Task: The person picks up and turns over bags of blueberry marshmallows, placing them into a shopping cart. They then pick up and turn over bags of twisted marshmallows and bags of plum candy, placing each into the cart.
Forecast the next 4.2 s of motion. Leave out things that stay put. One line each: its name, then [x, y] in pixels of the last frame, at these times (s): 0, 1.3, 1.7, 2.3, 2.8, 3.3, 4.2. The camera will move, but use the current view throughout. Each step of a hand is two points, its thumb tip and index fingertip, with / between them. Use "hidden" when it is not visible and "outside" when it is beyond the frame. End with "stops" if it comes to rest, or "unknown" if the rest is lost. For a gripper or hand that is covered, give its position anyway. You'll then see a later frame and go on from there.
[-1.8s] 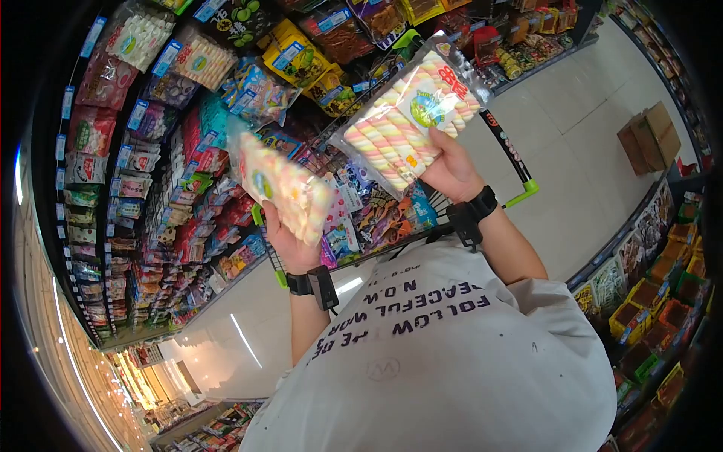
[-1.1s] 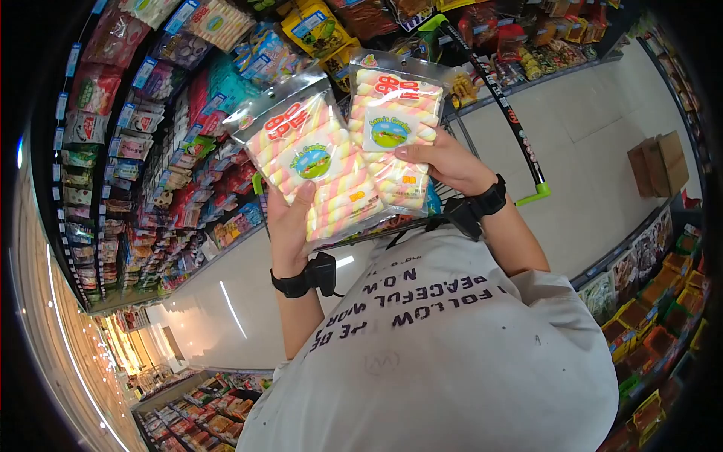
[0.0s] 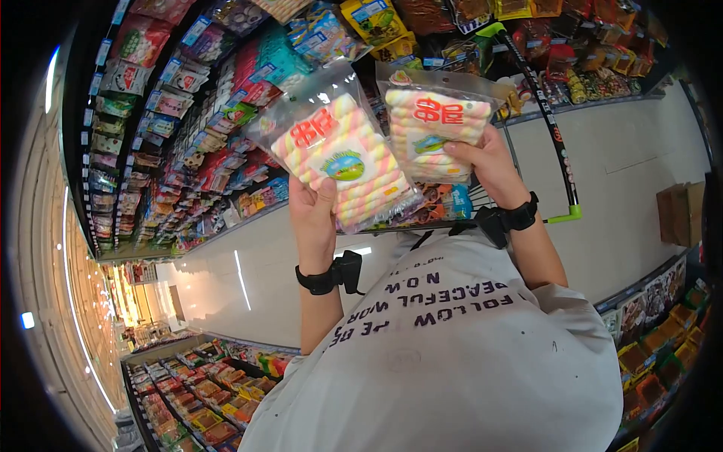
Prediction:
twisted marshmallow bag: [338, 158] [303, 195] [303, 190] [277, 203] [241, 198] [235, 194] [283, 180]
twisted marshmallow bag: [435, 130] [461, 130] [456, 142] [375, 165] [303, 170] [272, 179] [285, 176]
left hand: [329, 177]/[311, 152] [303, 187]/[320, 165] [298, 190]/[323, 163] [277, 201]/[289, 173] [250, 188]/[257, 174] [245, 182]/[251, 175] [276, 173]/[282, 160]
right hand: [451, 146]/[445, 118] [445, 126]/[415, 128] [451, 129]/[399, 133] [377, 159]/[361, 144] [305, 168]/[294, 165] [270, 164]/[259, 163] [275, 190]/[290, 175]

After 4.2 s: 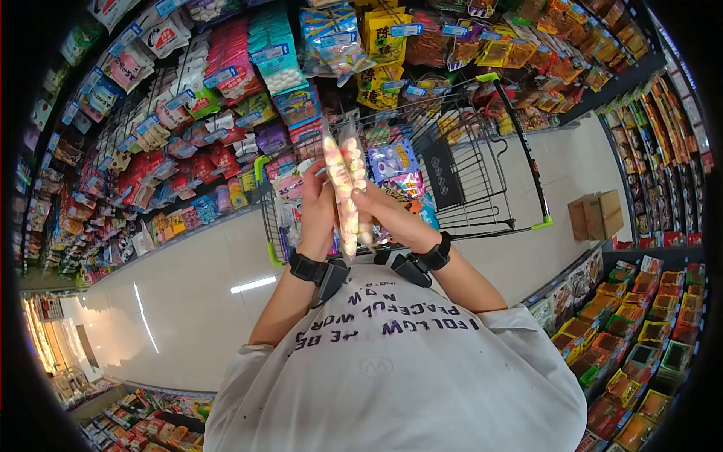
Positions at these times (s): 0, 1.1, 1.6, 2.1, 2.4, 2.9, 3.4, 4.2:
twisted marshmallow bag: [338, 186] [272, 200] [266, 199] [268, 192] [260, 197] [241, 216] [224, 220] [229, 217]
twisted marshmallow bag: [356, 181] [372, 164] [368, 167] [379, 164] [393, 156] [426, 171] [389, 174] [418, 164]
left hand: [334, 175]/[332, 161] [269, 213]/[267, 190] [254, 215]/[255, 191] [244, 205]/[247, 186] [241, 206]/[255, 186] [233, 219]/[270, 189] [227, 225]/[256, 198] [246, 216]/[264, 191]
right hand: [353, 195]/[347, 180] [383, 182]/[379, 161] [394, 179]/[382, 162] [404, 160]/[390, 153] [405, 160]/[379, 151] [435, 157]/[370, 161] [407, 157]/[366, 167] [422, 156]/[365, 160]

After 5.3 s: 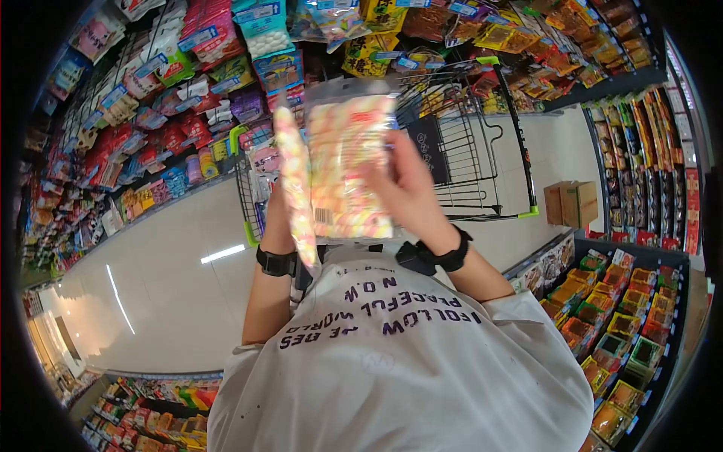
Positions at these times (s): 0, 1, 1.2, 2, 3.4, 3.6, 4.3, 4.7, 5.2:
twisted marshmallow bag: [295, 181] [383, 214] [374, 197] [378, 173] [384, 170] stops
twisted marshmallow bag: [351, 162] [404, 180] hidden hidden hidden hidden hidden hidden hidden
dark purple and orange candy bag: [371, 181] [371, 181] [371, 181] [370, 206] stops
left hand: [286, 169]/[306, 154] [357, 169]/[375, 180] [381, 174]/[371, 177] [369, 150]/[357, 152] [367, 195]/[364, 197] [288, 181]/[282, 173] [282, 176]/[258, 173] outside outside
right hand: [362, 170]/[371, 147] [426, 183]/[422, 176] [408, 164]/[407, 165] [394, 179]/[392, 173] [372, 217]/[371, 220] [398, 220]/[396, 218] [497, 114]/[490, 111] outside outside

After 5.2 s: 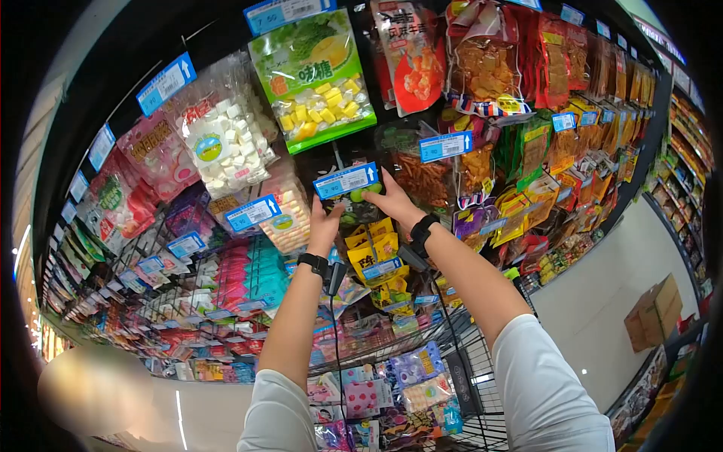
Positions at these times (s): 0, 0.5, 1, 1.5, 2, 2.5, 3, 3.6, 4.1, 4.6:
black plum candy bag: [352, 194] [354, 214] [386, 321] outside outside outside outside outside [513, 439] [532, 430]
left hand: [342, 203]/[332, 190] [339, 212]/[334, 206] [376, 338]/[379, 320] outside outside outside outside outside outside/[415, 450] outside
right hand: [365, 194]/[384, 164] [361, 207]/[365, 194] [400, 316]/[403, 285] outside/[498, 424] outside/[517, 441] outside outside outside/[440, 450] [544, 445]/[491, 440] [563, 426]/[519, 441]

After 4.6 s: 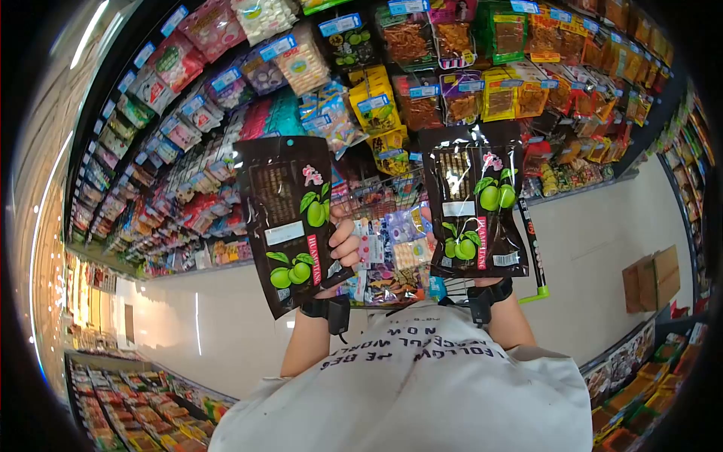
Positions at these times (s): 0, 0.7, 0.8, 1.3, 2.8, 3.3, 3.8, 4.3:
black plum candy bag: [290, 224] [367, 235] [374, 234] [351, 230] [339, 239] [319, 253] [341, 248] [357, 236]
black plum candy bag: [476, 201] [439, 215] [437, 219] [439, 214] [478, 218] [461, 218] [460, 219] [470, 213]
left hand: [317, 224]/[340, 211] [363, 249]/[390, 226] [362, 244]/[382, 228] [347, 222]/[374, 206] [357, 233]/[366, 231] [333, 246]/[349, 249] [345, 234]/[368, 224] [362, 234]/[376, 227]
right hand: [508, 204]/[456, 195] [479, 215]/[432, 211] [470, 214]/[424, 211] [464, 217]/[430, 216] [505, 223]/[466, 214] [476, 225]/[435, 224] [450, 248]/[438, 227] [480, 221]/[448, 214]

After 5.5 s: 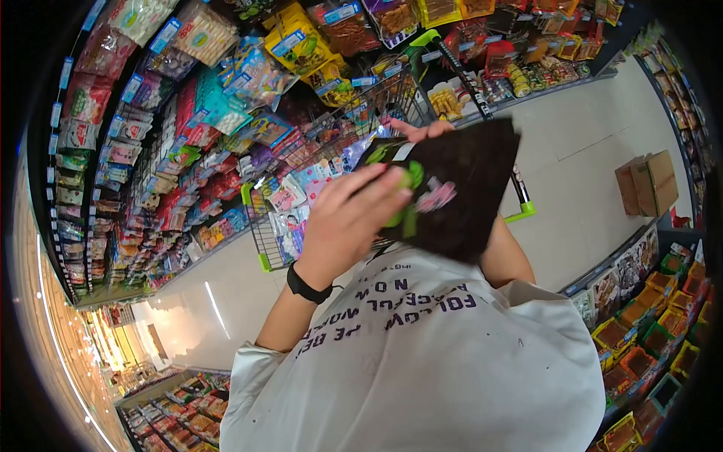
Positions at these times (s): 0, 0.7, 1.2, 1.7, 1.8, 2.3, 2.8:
black plum candy bag: [443, 192] [308, 183] [311, 184] [320, 185] [306, 181] [318, 241] [346, 235]
black plum candy bag: [446, 183] [313, 170] [324, 183] hidden hidden hidden hidden
left hand: [378, 216]/[408, 191] [307, 186]/[304, 171] [311, 193]/[323, 186] [292, 200]/[306, 200] [289, 204]/[301, 199] [298, 248]/[298, 229] [322, 217]/[316, 199]
right hand: [456, 149]/[432, 133] [365, 201]/[346, 158] [344, 229]/[321, 170] [337, 161]/[330, 148] [328, 168]/[322, 155] [332, 251]/[326, 206] [366, 227]/[370, 231]

